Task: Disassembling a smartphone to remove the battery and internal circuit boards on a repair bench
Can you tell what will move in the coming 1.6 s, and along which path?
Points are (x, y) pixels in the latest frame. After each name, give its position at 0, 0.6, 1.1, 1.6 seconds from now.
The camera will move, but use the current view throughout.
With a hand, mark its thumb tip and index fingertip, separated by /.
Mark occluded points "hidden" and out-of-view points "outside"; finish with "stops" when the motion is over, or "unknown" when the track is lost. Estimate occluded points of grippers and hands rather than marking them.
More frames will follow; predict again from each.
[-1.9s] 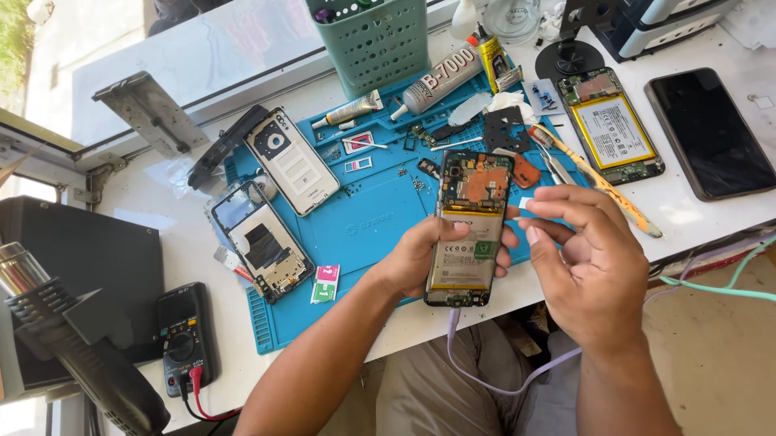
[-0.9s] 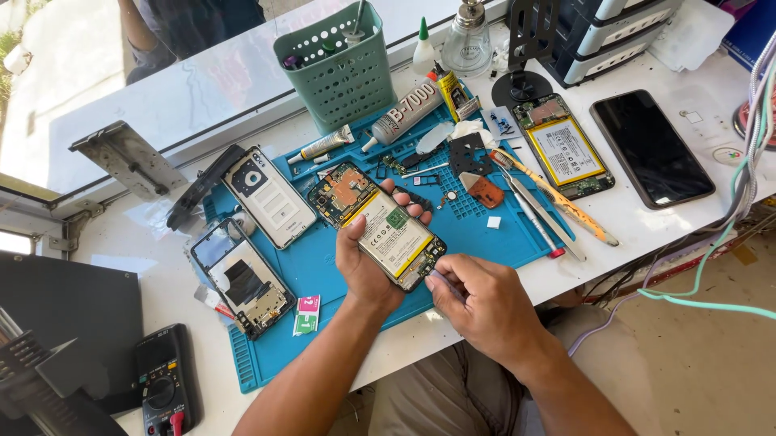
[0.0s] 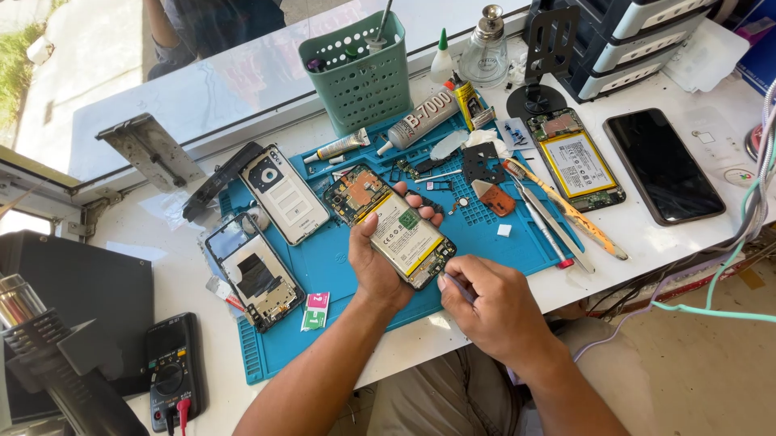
opened smartphone with exposed battery: (390, 226) (427, 237) (458, 263) (462, 266)
lilac charging cable: (590, 345) (492, 338) stops
green battery pull tab: (409, 219) (449, 246) (473, 281) (476, 284)
left hand: (375, 219)/(402, 187) (426, 246)/(461, 203) (454, 269)/(498, 247) (458, 276)/(497, 266)
right hand: (444, 282)/(452, 286) (478, 293)/(471, 276) (514, 252)/(511, 246) (510, 246)/(504, 237)

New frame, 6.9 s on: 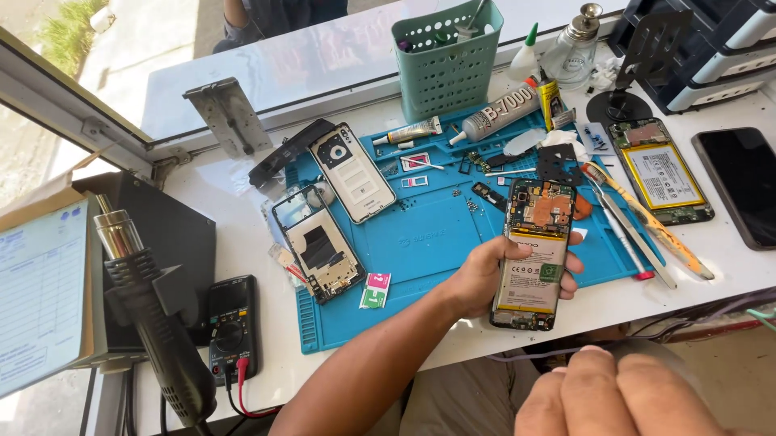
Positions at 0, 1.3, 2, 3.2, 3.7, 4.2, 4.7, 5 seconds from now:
opened smartphone with exposed battery: (533, 254) (536, 232) (524, 253) (521, 241) (523, 242) (529, 239) (575, 244) (568, 246)
pink and green numbered sticker: (375, 291) (375, 291) (369, 292) hidden hidden outside outside outside
green battery pull tab: (549, 272) (550, 267) (544, 266) (543, 252) (543, 253) (550, 249) (589, 252) (579, 256)
left hand: (525, 252)/(579, 244) (521, 253)/(565, 240) (515, 250)/(568, 229) (517, 234)/(558, 218) (517, 235)/(558, 219) (524, 232)/(563, 216) (577, 234)/(590, 222) (575, 233)/(577, 225)
right hand: (595, 420)/(612, 398) (419, 276)/(422, 269) (382, 301)/(392, 293) outside outside outside outside outside

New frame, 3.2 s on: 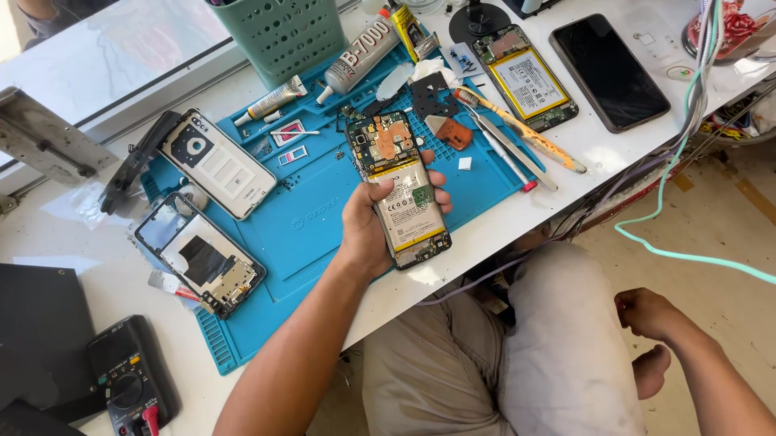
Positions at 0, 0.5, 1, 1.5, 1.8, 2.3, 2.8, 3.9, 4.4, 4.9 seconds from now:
opened smartphone with exposed battery: (399, 190) (400, 191) (405, 185) (446, 178) (442, 182) (425, 184) (420, 194) (386, 192) (381, 188) (390, 195)
pink and green numbered sticker: hidden hidden (636, 306) (713, 364) outside (720, 268) (720, 268) hidden hidden hidden
green battery pull tab: (422, 195) (422, 196) (427, 191) (463, 182) (457, 188) (444, 184) (443, 201) (409, 194) (405, 189) (410, 202)
left hand: (389, 184)/(430, 155) (389, 185)/(430, 157) (394, 181)/(434, 151) (440, 168)/(462, 151) (441, 167)/(452, 156) (421, 179)/(440, 152) (416, 197)/(451, 161) (378, 196)/(408, 148) (373, 190)/(404, 145) (375, 192)/(414, 155)
right hand: (635, 320)/(623, 324) (618, 317)/(601, 320) (651, 302)/(639, 299) (736, 356)/(722, 352) outside (599, 323)/(593, 322) (592, 284)/(589, 274) (408, 199)/(421, 188) (406, 194)/(415, 183) (417, 204)/(400, 192)

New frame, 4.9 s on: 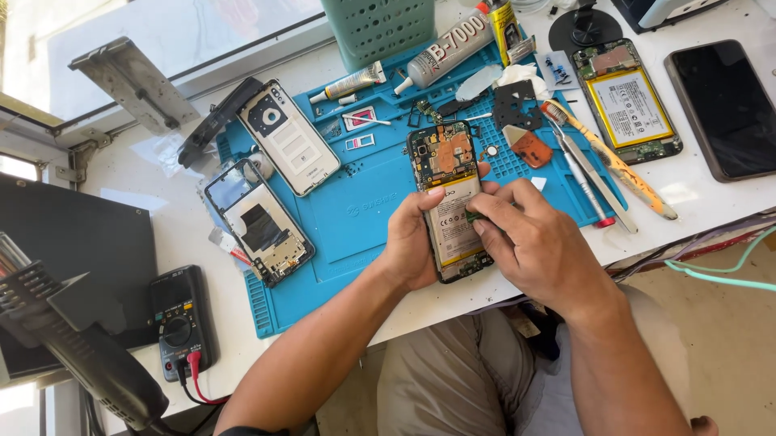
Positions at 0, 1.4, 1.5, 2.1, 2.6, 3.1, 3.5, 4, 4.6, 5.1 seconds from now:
green battery pull tab: (473, 216) (482, 227) (479, 223) (500, 219) (506, 218) (508, 218) (508, 218) (505, 216) (502, 218) (507, 211)
left hand: (438, 197)/(486, 165) (436, 194)/(489, 176) (436, 195)/(491, 175) (438, 193)/(492, 172) (439, 197)/(497, 172) (439, 199)/(501, 172) (437, 202)/(497, 171) (434, 204)/(494, 165) (436, 205)/(498, 170) (438, 201)/(502, 171)
right hand: (480, 219)/(464, 202) (489, 227)/(491, 228) (485, 232)/(487, 223) (494, 223)/(503, 211) (530, 217)/(520, 203) (527, 214)/(528, 200) (528, 209)/(521, 198) (521, 204)/(514, 195) (514, 206)/(509, 195) (509, 209)/(503, 198)

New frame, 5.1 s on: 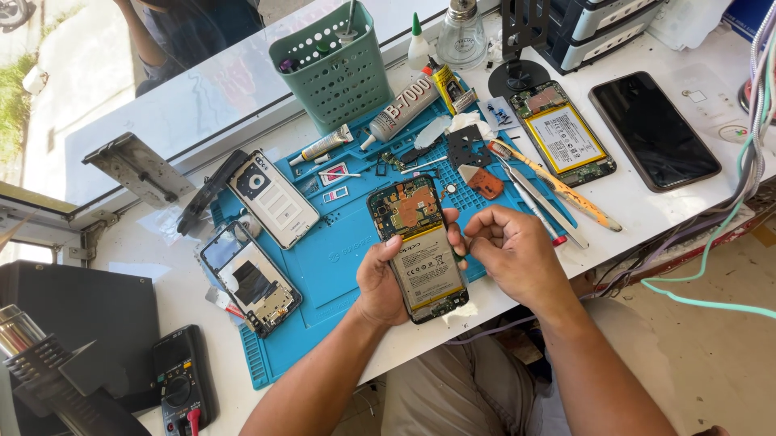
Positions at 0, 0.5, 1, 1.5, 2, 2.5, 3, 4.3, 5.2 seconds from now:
opened smartphone with exposed battery: (418, 249) (419, 251) (419, 251) (415, 252) (387, 240) (407, 249) (369, 230) (391, 243) (392, 243)
left hand: (397, 242)/(454, 209) (396, 247)/(456, 213) (390, 244)/(457, 211) (386, 241)/(456, 214) (352, 224)/(413, 195) (375, 234)/(444, 213) (337, 219)/(394, 183) (367, 231)/(421, 204) (368, 233)/(422, 205)
right hand: (466, 241)/(459, 233) (471, 241)/(459, 234) (470, 244)/(456, 239) (465, 253)/(451, 251) (502, 257)/(496, 252) (456, 256)/(452, 247) (465, 253)/(448, 238) (507, 247)/(497, 249) (508, 234)/(512, 247)

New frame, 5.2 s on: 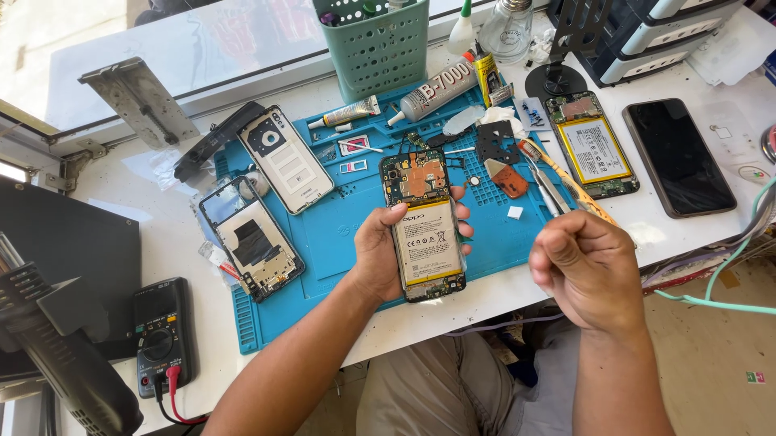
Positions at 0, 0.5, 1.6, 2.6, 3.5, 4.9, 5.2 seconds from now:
opened smartphone with exposed battery: (423, 225) (424, 225) (425, 226) (434, 224) (437, 229) (458, 302) (451, 282)
left hand: (403, 210)/(459, 191) (405, 209)/(462, 193) (405, 210)/(462, 193) (414, 210)/(469, 193) (414, 217)/(472, 190) (449, 282)/(511, 293) (447, 254)/(504, 253)
right hand: (548, 234)/(548, 248) (542, 230)/(530, 225) (549, 234)/(532, 248) (727, 306)/(774, 269) (472, 229)/(485, 224) (452, 253)/(457, 260) (439, 238)/(450, 235)

